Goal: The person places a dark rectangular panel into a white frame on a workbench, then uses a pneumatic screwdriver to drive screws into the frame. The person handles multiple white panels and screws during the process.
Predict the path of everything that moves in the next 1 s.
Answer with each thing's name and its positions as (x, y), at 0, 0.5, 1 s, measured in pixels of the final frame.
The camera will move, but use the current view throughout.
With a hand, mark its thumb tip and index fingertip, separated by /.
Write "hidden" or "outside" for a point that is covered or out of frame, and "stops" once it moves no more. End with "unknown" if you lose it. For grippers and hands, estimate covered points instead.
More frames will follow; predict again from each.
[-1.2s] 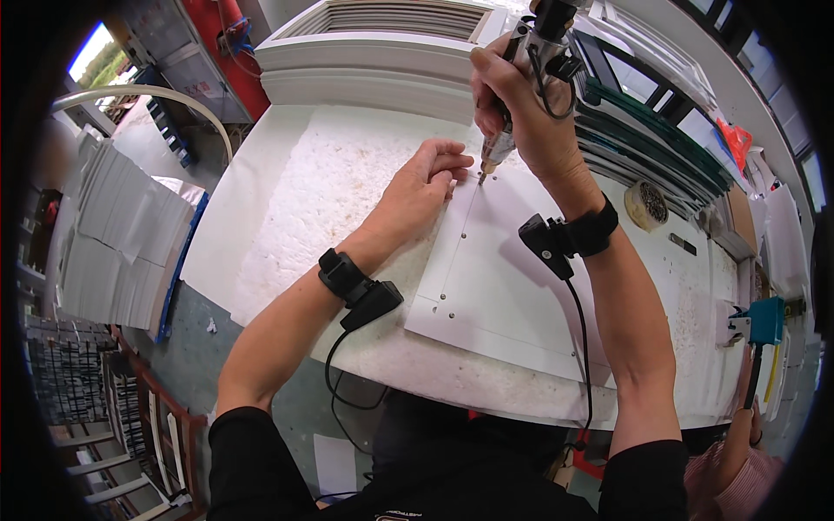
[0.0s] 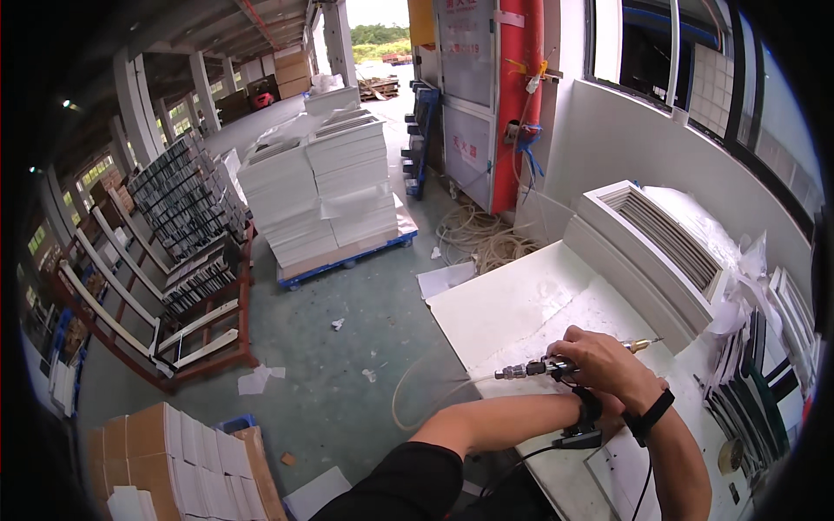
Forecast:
white framed panel: (632, 475) (632, 475) (661, 493)
left hand: (641, 416)/(658, 398) (639, 396)/(651, 385) (642, 420)/(661, 398)
right hand: (569, 373)/(557, 357) (654, 385)/(655, 357) outside

